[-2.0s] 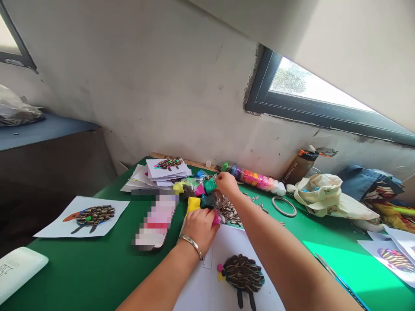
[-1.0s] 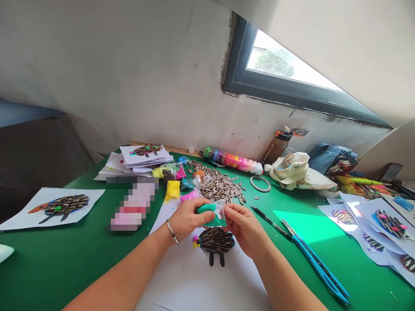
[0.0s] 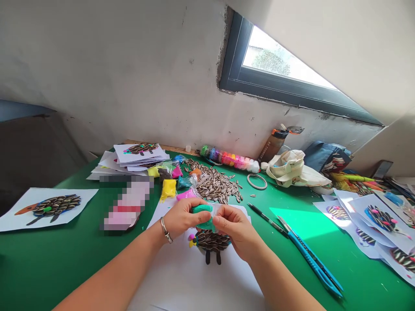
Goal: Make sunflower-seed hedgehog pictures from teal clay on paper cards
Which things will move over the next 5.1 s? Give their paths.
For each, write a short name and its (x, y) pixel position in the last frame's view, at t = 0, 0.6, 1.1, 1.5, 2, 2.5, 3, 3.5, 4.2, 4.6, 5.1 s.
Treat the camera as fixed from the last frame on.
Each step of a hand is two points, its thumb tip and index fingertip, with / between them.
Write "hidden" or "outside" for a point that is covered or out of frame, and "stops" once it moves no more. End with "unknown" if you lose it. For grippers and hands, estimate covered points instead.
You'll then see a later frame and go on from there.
bag of teal clay: (207, 217) (213, 212) (216, 212) (215, 218) (212, 213) (210, 212) (209, 212) (209, 213) (208, 211) (208, 213) (205, 215)
left hand: (214, 215)/(210, 214) (217, 214)/(214, 200) (216, 216)/(213, 224) (211, 213)/(207, 224) (213, 222)/(217, 197) (212, 219)/(214, 197) (212, 217)/(213, 200) (211, 216)/(214, 199) (211, 217)/(212, 199) (213, 219)/(215, 209) (213, 222)/(215, 208)
right hand: (214, 218)/(220, 225) (209, 220)/(221, 233) (207, 224)/(219, 235) (217, 213)/(226, 225) (219, 208)/(217, 209) (221, 210)/(216, 211) (213, 222)/(209, 219) (213, 222)/(220, 224) (219, 222)/(215, 211) (220, 218)/(216, 211) (217, 222)/(219, 221)

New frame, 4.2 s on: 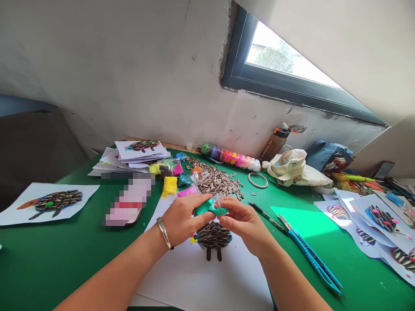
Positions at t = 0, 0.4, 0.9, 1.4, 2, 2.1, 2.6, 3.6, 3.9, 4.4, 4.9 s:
bag of teal clay: (209, 207) (210, 210) (207, 212) (208, 207) (191, 195) (192, 197) (189, 199) stops
small teal clay ball: hidden hidden hidden hidden (228, 199) (226, 201) (219, 216) (216, 211) stops
left hand: (213, 214)/(213, 197) (215, 216)/(216, 206) (215, 219)/(217, 206) (213, 211)/(211, 197) (194, 198)/(192, 187) (195, 199)/(192, 187) (216, 216)/(221, 207) (221, 208)/(216, 224) (221, 205)/(216, 217) (218, 204)/(213, 213) (222, 205)/(213, 222)
right hand: (220, 219)/(216, 208) (222, 215)/(217, 208) (219, 219)/(221, 218) (221, 212)/(226, 213) (232, 197)/(230, 200) (230, 200)/(229, 201) (220, 205)/(220, 222) (218, 213)/(211, 209) (220, 213)/(211, 212) (220, 212)/(216, 211) (219, 214)/(213, 215)

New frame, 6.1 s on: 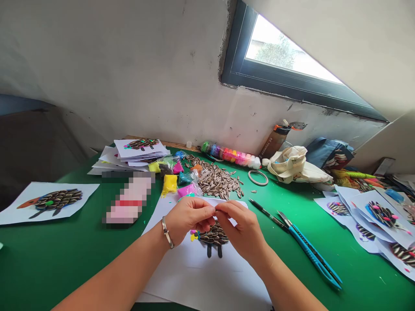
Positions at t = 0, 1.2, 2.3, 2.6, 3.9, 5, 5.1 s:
left hand: (221, 208)/(215, 220) (220, 210)/(215, 217) (219, 212)/(215, 212) (220, 208)/(215, 212) (218, 204)/(210, 209) (217, 204)/(210, 207) (217, 201)/(211, 205)

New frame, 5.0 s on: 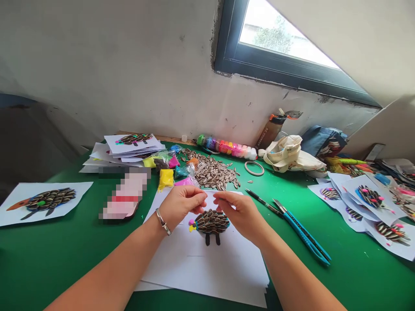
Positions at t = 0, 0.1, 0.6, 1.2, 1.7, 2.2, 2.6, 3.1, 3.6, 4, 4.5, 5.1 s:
left hand: (213, 196)/(207, 199) (212, 194)/(207, 198) (210, 192)/(202, 199) (211, 195)/(205, 199) (205, 199)/(200, 203) (205, 199)/(200, 204) (206, 200)/(200, 206) (207, 203)/(202, 207) (207, 204)/(203, 208) (207, 204)/(203, 209) (207, 204)/(202, 210) (212, 200)/(199, 218)
right hand: (220, 201)/(213, 200) (222, 200)/(214, 200) (227, 203)/(220, 202) (227, 208)/(219, 208) (225, 212)/(215, 213) (228, 211)/(217, 212) (231, 213)/(220, 218) (230, 214)/(219, 219) (226, 216)/(220, 222) (222, 216)/(222, 222) (222, 213)/(220, 214) (223, 209)/(220, 202)

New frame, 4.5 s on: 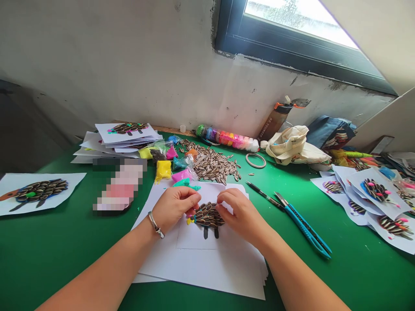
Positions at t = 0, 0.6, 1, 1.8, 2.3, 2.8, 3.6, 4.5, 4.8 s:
small teal clay ball: hidden hidden hidden hidden hidden (225, 191) hidden hidden (222, 218)
left hand: (205, 196)/(200, 203) (210, 192)/(196, 211) (217, 196)/(208, 224) (218, 197)/(220, 224) (219, 198)/(224, 229) (199, 181)/(202, 195) (195, 180)/(197, 191) (192, 178)/(193, 188) (193, 180)/(193, 190)
right hand: (220, 206)/(218, 206) (222, 201)/(219, 194) (205, 214)/(204, 220) (216, 208)/(207, 208) (217, 209)/(212, 217) (231, 197)/(224, 195) (229, 214)/(223, 218) (230, 217)/(222, 223) (231, 217)/(223, 223)

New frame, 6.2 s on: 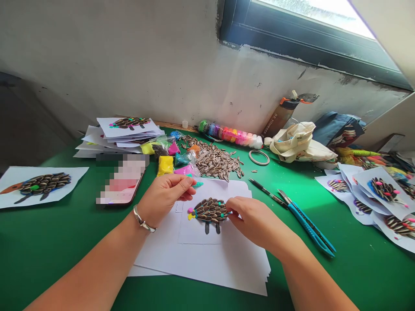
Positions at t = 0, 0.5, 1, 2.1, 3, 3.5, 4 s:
bag of teal clay: (197, 184) (197, 184) (197, 184) (177, 173) (173, 175) stops
bag of pink clay: (185, 171) (185, 171) (185, 171) (183, 167) (197, 193) (197, 189) (202, 192)
left hand: (197, 178)/(197, 187) (197, 179)/(197, 187) (192, 179)/(193, 185) (172, 176)/(176, 166) (205, 194)/(203, 175) (206, 192)/(202, 180) (208, 195)/(204, 183)
right hand: (235, 214)/(233, 220) (228, 212)/(229, 220) (231, 209)/(232, 219) (199, 167)/(194, 168) (212, 199)/(203, 183) (221, 191)/(218, 189) (219, 187)/(216, 188)

